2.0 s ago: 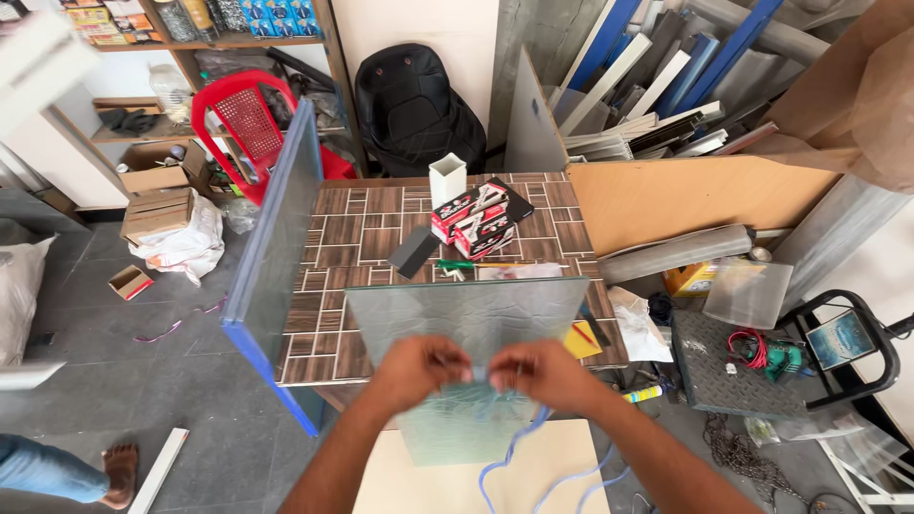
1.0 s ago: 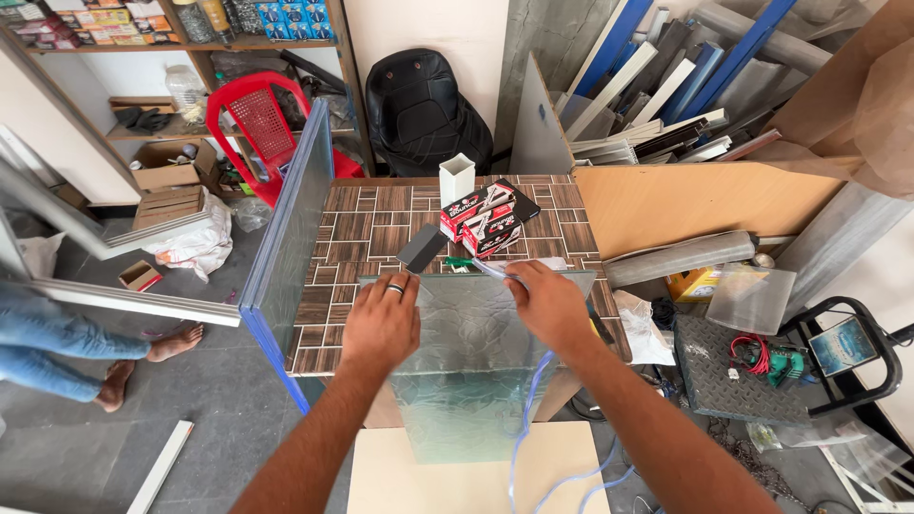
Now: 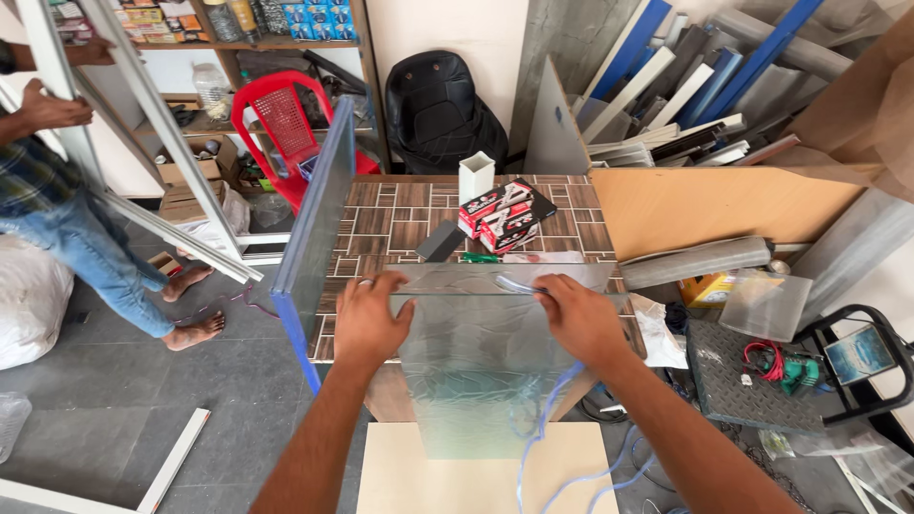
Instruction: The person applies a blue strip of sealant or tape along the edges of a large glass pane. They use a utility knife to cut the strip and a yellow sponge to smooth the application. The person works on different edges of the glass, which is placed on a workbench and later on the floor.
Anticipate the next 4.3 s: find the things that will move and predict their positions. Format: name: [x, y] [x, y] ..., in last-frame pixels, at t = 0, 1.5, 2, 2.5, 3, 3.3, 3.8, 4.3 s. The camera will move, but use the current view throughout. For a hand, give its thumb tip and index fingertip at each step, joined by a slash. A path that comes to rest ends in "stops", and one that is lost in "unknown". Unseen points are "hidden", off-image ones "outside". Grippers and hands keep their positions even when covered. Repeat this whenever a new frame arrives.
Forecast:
blue edging strip: [557, 388] [468, 368] [465, 371] [464, 376] [469, 376] [474, 373] [490, 365] [482, 366]
left hand: [411, 305]/[402, 283] [386, 308]/[383, 282] [390, 311]/[392, 287] [392, 317]/[390, 277] [413, 328]/[400, 302] [413, 330]/[398, 302] [434, 325]/[414, 301] [463, 323]/[429, 266]
right hand: [538, 295]/[539, 287] [418, 293]/[404, 289] [421, 302]/[405, 296] [423, 308]/[406, 299] [421, 309]/[411, 301] [426, 307]/[421, 300] [449, 309]/[442, 294] [450, 301]/[446, 291]

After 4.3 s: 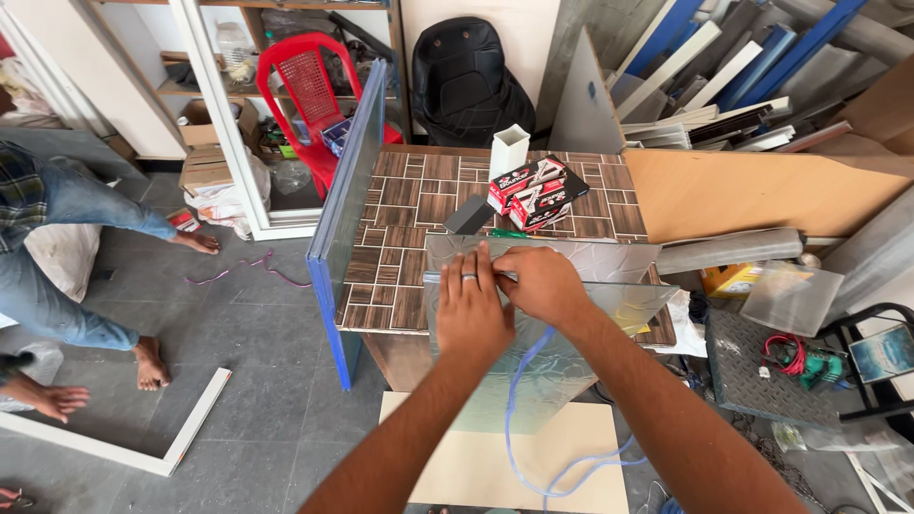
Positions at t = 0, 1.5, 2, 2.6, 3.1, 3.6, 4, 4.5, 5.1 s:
textured glass pane: [526, 357] [514, 350] [518, 352] [520, 353] [521, 347] [524, 345] [528, 344] [544, 367] [549, 352]
blue edging strip: [531, 351] [529, 351] [531, 357] [535, 359] [542, 286] [546, 270] [570, 282] [595, 287] [631, 287]
left hand: [510, 306]/[478, 246] [428, 282]/[429, 270] [484, 304]/[476, 268] [495, 304]/[480, 286] [512, 301]/[490, 270] [541, 296]/[523, 264] [541, 288]/[530, 250] [578, 320]/[558, 296] [626, 309]/[608, 278]
right hand: [499, 283]/[494, 272] [485, 284]/[478, 274] [491, 287]/[486, 277] [510, 288]/[502, 283] [573, 300]/[570, 296] [563, 268]/[557, 260] [635, 303]/[624, 291] [638, 281]/[635, 268] [650, 306]/[649, 291]

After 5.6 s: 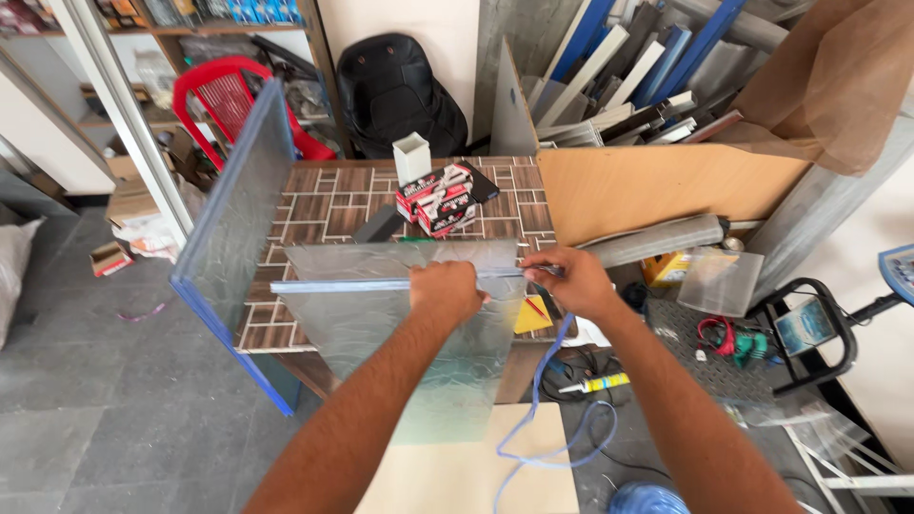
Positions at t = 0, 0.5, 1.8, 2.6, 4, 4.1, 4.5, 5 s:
textured glass pane: [421, 354] [423, 354] [430, 306] [413, 301] [405, 334] [404, 331] [395, 335] [399, 336]
blue edging strip: [500, 273] [513, 272] [538, 276] [527, 270] [541, 283] stops
dark blue knife blade: [551, 304] [551, 304] [539, 292] [566, 300] [524, 285] [526, 288] [523, 282] [529, 288]
left hand: [487, 299]/[462, 283] [499, 309]/[479, 288] [516, 277]/[514, 267] [514, 273]/[511, 265] [520, 281]/[518, 269] stops
right hand: [527, 274]/[524, 263] [528, 268]/[525, 258] [555, 306]/[559, 305] [570, 319]/[584, 316] [522, 316]/[533, 299] [525, 322]/[537, 304] [524, 315]/[536, 293] [529, 319]/[537, 313]

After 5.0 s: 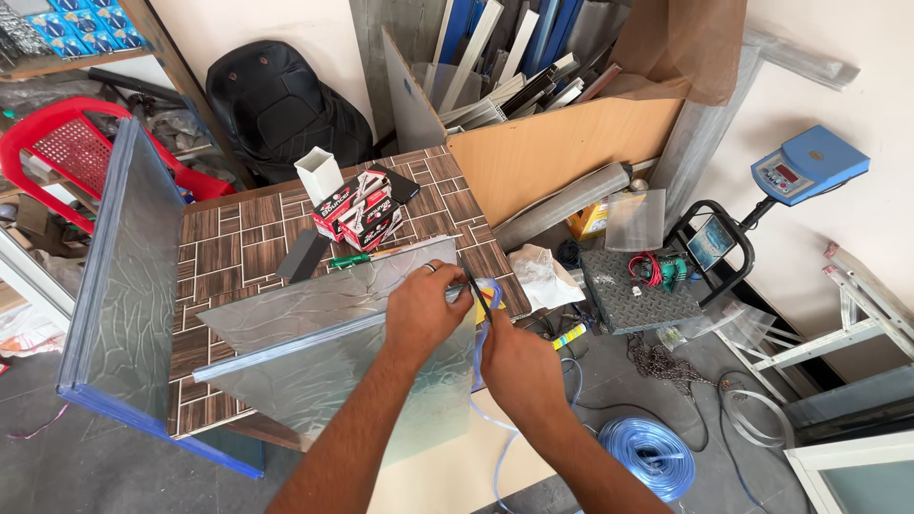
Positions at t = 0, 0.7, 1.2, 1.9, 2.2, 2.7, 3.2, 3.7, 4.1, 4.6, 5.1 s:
blue edging strip: [488, 287] [480, 287] [483, 280] [489, 284] [488, 282] [488, 288] [472, 359] [481, 293] [458, 294] [481, 294] [477, 290]
dark blue knife blade: [478, 296] [485, 256] [485, 247] [470, 279] [468, 279] [474, 289] [468, 278] [523, 274] [472, 287] [471, 292] [532, 275]
right hand: [487, 327]/[493, 319] [492, 291]/[499, 271] [497, 285]/[503, 274] [482, 317]/[491, 313] [480, 315]/[487, 314] [487, 323]/[493, 318] [478, 305]/[488, 309] [509, 309]/[505, 306] [485, 320]/[490, 310] [478, 327]/[489, 316] [515, 301]/[509, 295]

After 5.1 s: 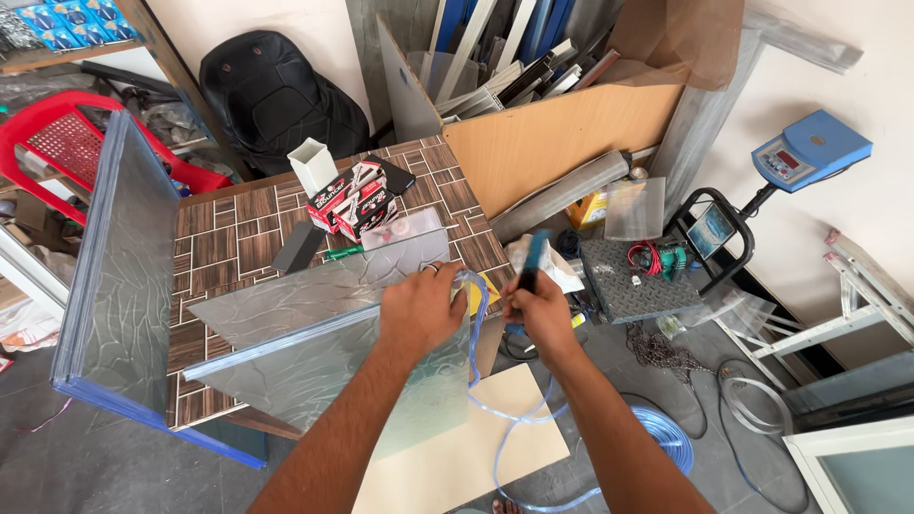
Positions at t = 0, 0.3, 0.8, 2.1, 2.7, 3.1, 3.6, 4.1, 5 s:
textured glass pane: [351, 374] [359, 364] [365, 359] [363, 355] [351, 354] [357, 341] [360, 335] [358, 349] [365, 372]
blue edging strip: [476, 280] [471, 275] [472, 274] [461, 280] [458, 273] [458, 282] [457, 275] [463, 295] [469, 294]
dark blue knife blade: [531, 266] [481, 258] [479, 254] [476, 273] [484, 265] [517, 281] [494, 276] stops
left hand: [460, 293]/[456, 268] [459, 297]/[453, 268] [458, 296]/[457, 261] [461, 294]/[447, 273] [458, 282]/[444, 264] [459, 278]/[448, 258] [457, 275]/[444, 259] [457, 283]/[446, 266] [304, 365]/[284, 344]
right hand: [514, 292]/[508, 286] [476, 281]/[477, 270] [488, 274]/[491, 266] [472, 295]/[465, 281] [477, 292]/[467, 284] [515, 297]/[516, 305] [496, 291]/[501, 270] [478, 342]/[460, 290] [450, 344]/[453, 337]

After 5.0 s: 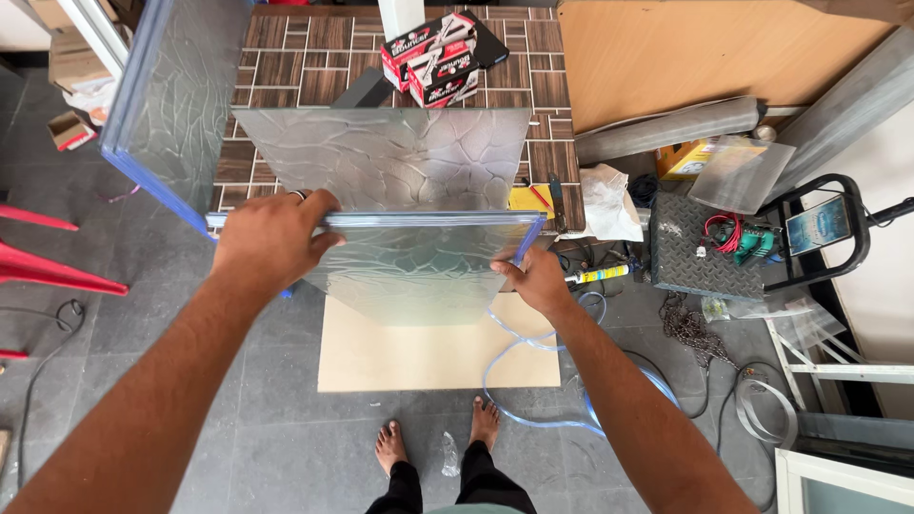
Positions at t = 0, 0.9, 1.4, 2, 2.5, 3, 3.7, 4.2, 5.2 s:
textured glass pane: [400, 266] [486, 299] [469, 322] [237, 367] [271, 359] [280, 342] [312, 343] [327, 338] [328, 338]
blue edging strip: [537, 223] [636, 231] [576, 274] [211, 348] [162, 344] [148, 341] [201, 348] [235, 330] [271, 327]
left hand: [341, 241]/[325, 211] [414, 287]/[386, 268] [396, 331]/[369, 327] [149, 398]/[113, 374] [167, 365]/[132, 355] [161, 351]/[137, 347] [181, 363]/[185, 338] [214, 349]/[205, 328] [271, 339]/[259, 320]
right hand: [493, 265]/[498, 258] [587, 281]/[588, 273] [563, 304]/[571, 295] [276, 358]/[283, 348] [207, 351]/[206, 347] [184, 347]/[182, 344] [211, 358]/[218, 345] [261, 331]/[262, 324] [278, 333]/[284, 326]

